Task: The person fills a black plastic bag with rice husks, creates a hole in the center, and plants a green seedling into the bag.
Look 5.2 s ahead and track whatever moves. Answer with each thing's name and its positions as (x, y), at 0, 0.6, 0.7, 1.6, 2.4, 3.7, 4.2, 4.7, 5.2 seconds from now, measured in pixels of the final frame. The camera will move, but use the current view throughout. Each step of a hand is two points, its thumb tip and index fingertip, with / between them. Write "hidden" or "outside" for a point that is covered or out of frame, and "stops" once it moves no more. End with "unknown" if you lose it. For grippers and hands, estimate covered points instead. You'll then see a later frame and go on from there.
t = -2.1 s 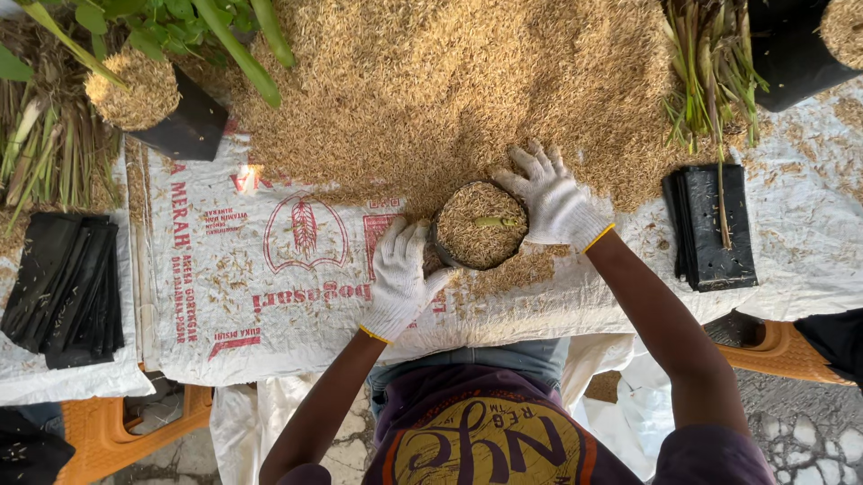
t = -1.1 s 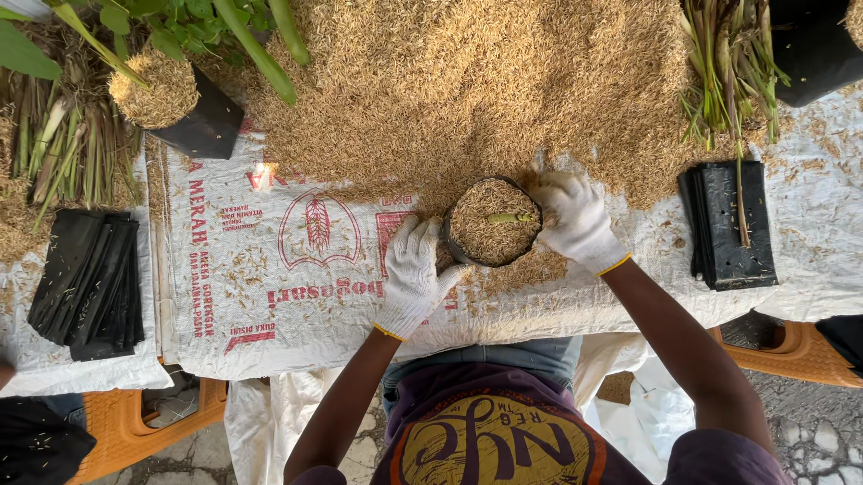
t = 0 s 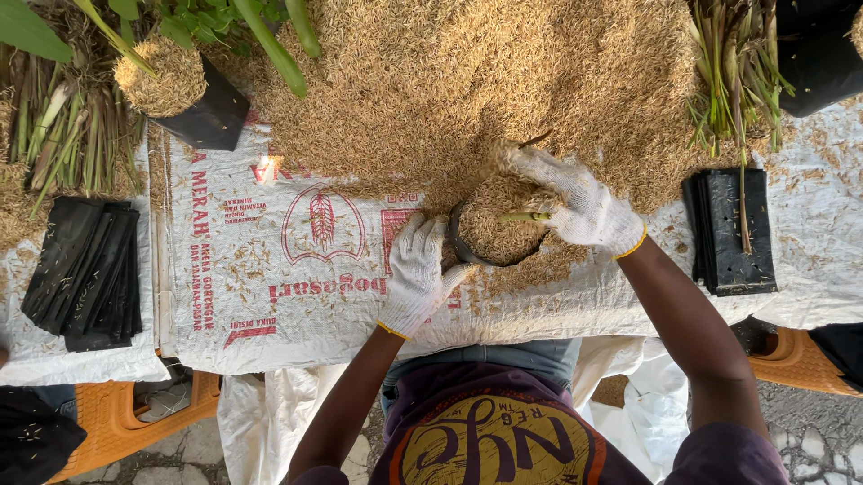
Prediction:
left hand: (471, 270)/(443, 220) (471, 270)/(444, 220) (473, 271)/(444, 220) (499, 267)/(497, 192) (503, 314)/(512, 251) (499, 292)/(490, 219) (492, 294)/(482, 222) (479, 286)/(466, 217) (473, 278)/(460, 215)
right hand: (528, 210)/(511, 150) (546, 224)/(508, 168) (528, 238)/(491, 170) (536, 222)/(524, 190) (539, 268)/(520, 234) (539, 264)/(540, 181) (542, 246)/(568, 189) (519, 175)/(505, 129) (544, 184)/(543, 165)

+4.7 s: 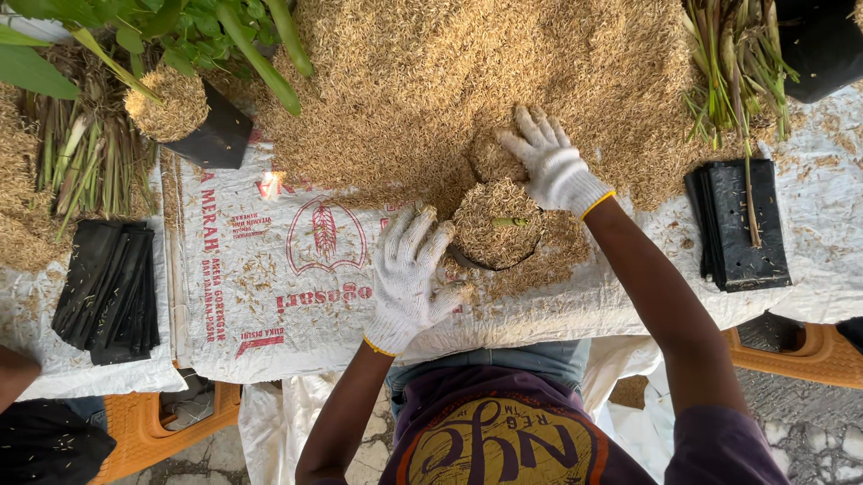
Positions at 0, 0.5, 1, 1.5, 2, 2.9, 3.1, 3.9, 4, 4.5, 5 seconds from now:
left hand: (468, 290)/(453, 223) (463, 283)/(448, 222) (458, 261)/(434, 194) (449, 213)/(462, 159) (472, 238)/(488, 183) (476, 311)/(479, 237) (486, 322)/(499, 247) (496, 280)/(484, 193) (495, 273)/(483, 189) (511, 289)/(479, 203) (494, 297)/(475, 222)
right hand: (516, 178)/(499, 133) (538, 185)/(535, 167) (530, 205)/(516, 162) (526, 189)/(518, 134) (532, 209)/(531, 150) (505, 243)/(502, 212) (520, 279)/(500, 214) (523, 283)/(518, 190) (526, 292)/(524, 196) (516, 311)/(527, 212) (525, 312)/(521, 203)

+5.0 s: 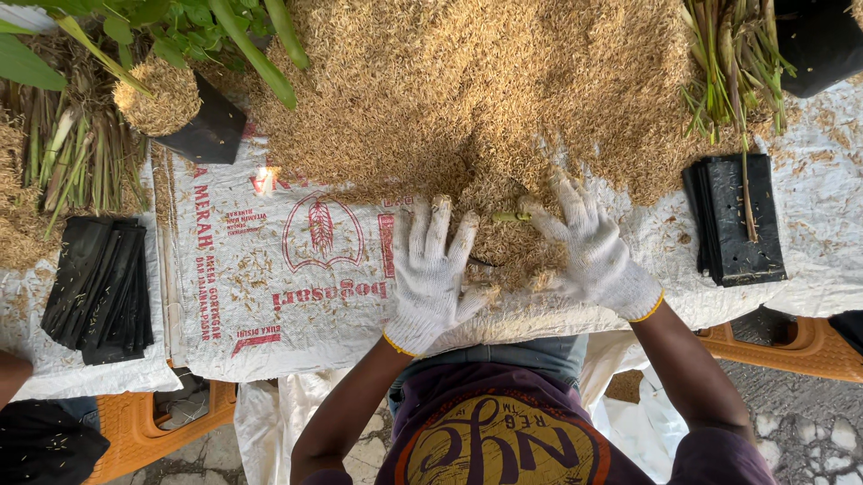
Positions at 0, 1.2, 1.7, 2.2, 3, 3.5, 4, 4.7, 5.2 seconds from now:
left hand: (494, 291)/(475, 216) (505, 302)/(494, 234) (507, 311)/(505, 242) (493, 264)/(476, 187) (505, 277)/(479, 196) (507, 283)/(486, 208) (414, 238)/(408, 223) (469, 286)/(433, 211) (477, 279)/(439, 203)
right hand: (525, 306)/(521, 196) (511, 299)/(519, 188) (504, 298)/(515, 195) (496, 281)/(508, 185) (496, 279)/(508, 196) (492, 275)/(502, 200) (565, 199)/(560, 189) (524, 276)/(547, 214) (498, 273)/(547, 205)

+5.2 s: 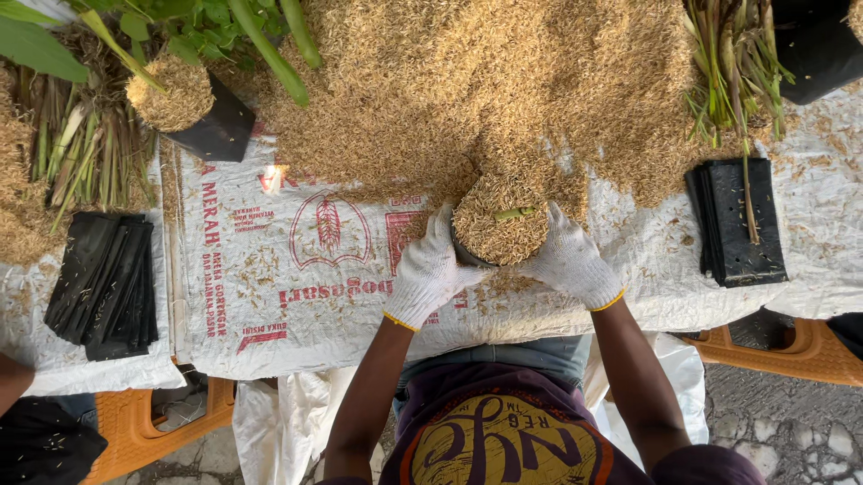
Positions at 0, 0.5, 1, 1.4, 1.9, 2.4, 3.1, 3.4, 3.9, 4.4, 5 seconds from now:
black bag filled with rice husks and a seedling: (499, 222) (356, 244) (219, 275) (206, 242) (189, 181) (182, 166) stops
left hand: (485, 279)/(448, 203) (380, 289)/(301, 248) (274, 308)/(210, 316) (254, 260)/(171, 269) (249, 216)/(155, 217) (244, 205)/(142, 201) (354, 278)/(322, 264) (357, 276)/(324, 265) (360, 277)/(326, 267) (360, 278)/(325, 266) (348, 275)/(318, 263)
right hand: (506, 273)/(555, 206) (387, 272)/(396, 204) (262, 296)/(249, 243) (292, 272)/(264, 220) (354, 256)/(341, 207) (404, 242)/(389, 206) (323, 209)/(317, 180) (401, 210)/(400, 180) (517, 156)/(519, 143) (483, 244)/(483, 224) (544, 165)/(535, 128)

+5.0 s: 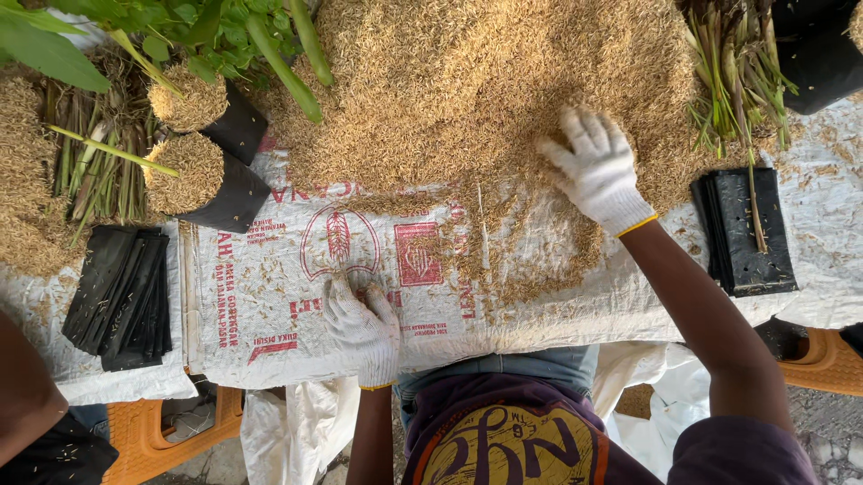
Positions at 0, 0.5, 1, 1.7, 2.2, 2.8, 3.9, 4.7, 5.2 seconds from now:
empty black plastic bag: (754, 229) (754, 229) (757, 214) (749, 211) (748, 211) (773, 218) (527, 241) (486, 212) (493, 229)
left hand: (357, 288)/(328, 276) (357, 287)/(334, 276) (397, 290)/(362, 274) (405, 286)/(373, 272) (405, 287)/(370, 272) (404, 288)/(372, 272) (497, 263)/(488, 230) (476, 257)/(464, 237) (478, 258)/(460, 250)
right hand: (549, 179)/(540, 142) (584, 197)/(597, 198) (708, 215)/(727, 209) (718, 229)/(727, 232) (746, 225)/(739, 244) (789, 226)/(784, 238) (565, 243)/(558, 240) (529, 239)/(529, 223) (534, 245)/(532, 224)

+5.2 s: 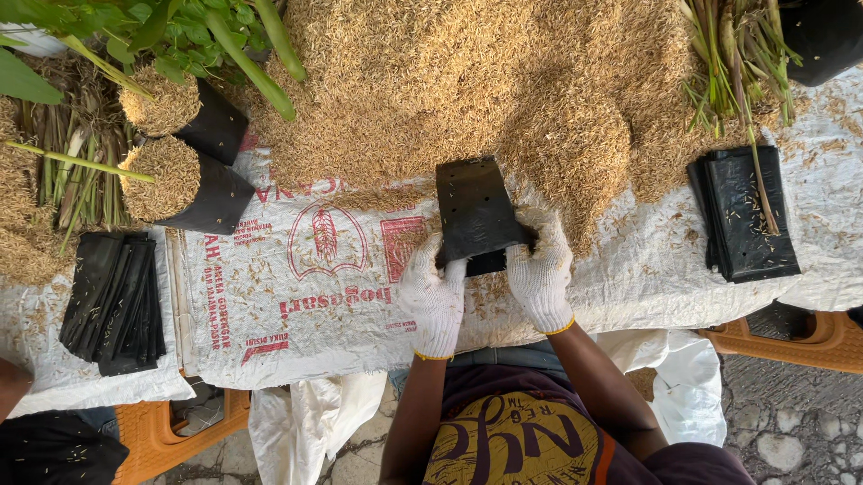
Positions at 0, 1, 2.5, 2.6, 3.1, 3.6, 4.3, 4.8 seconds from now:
empty black plastic bag: (479, 216) (477, 220) (481, 226) (487, 233) (493, 243) (487, 237) (505, 223) (505, 220)
left hand: (462, 246)/(444, 239) (441, 254)/(432, 231) (465, 291)/(482, 255) (454, 290)/(466, 245) (463, 256)/(471, 256) (464, 258)/(467, 259) (464, 245)/(469, 252) (466, 238)/(467, 244)
right hand: (520, 231)/(518, 209) (516, 226)/(525, 209) (519, 200)/(518, 170) (526, 202)/(519, 169) (517, 232)/(494, 222) (497, 261)/(483, 221) (565, 151)/(583, 90) (553, 193)/(557, 120)

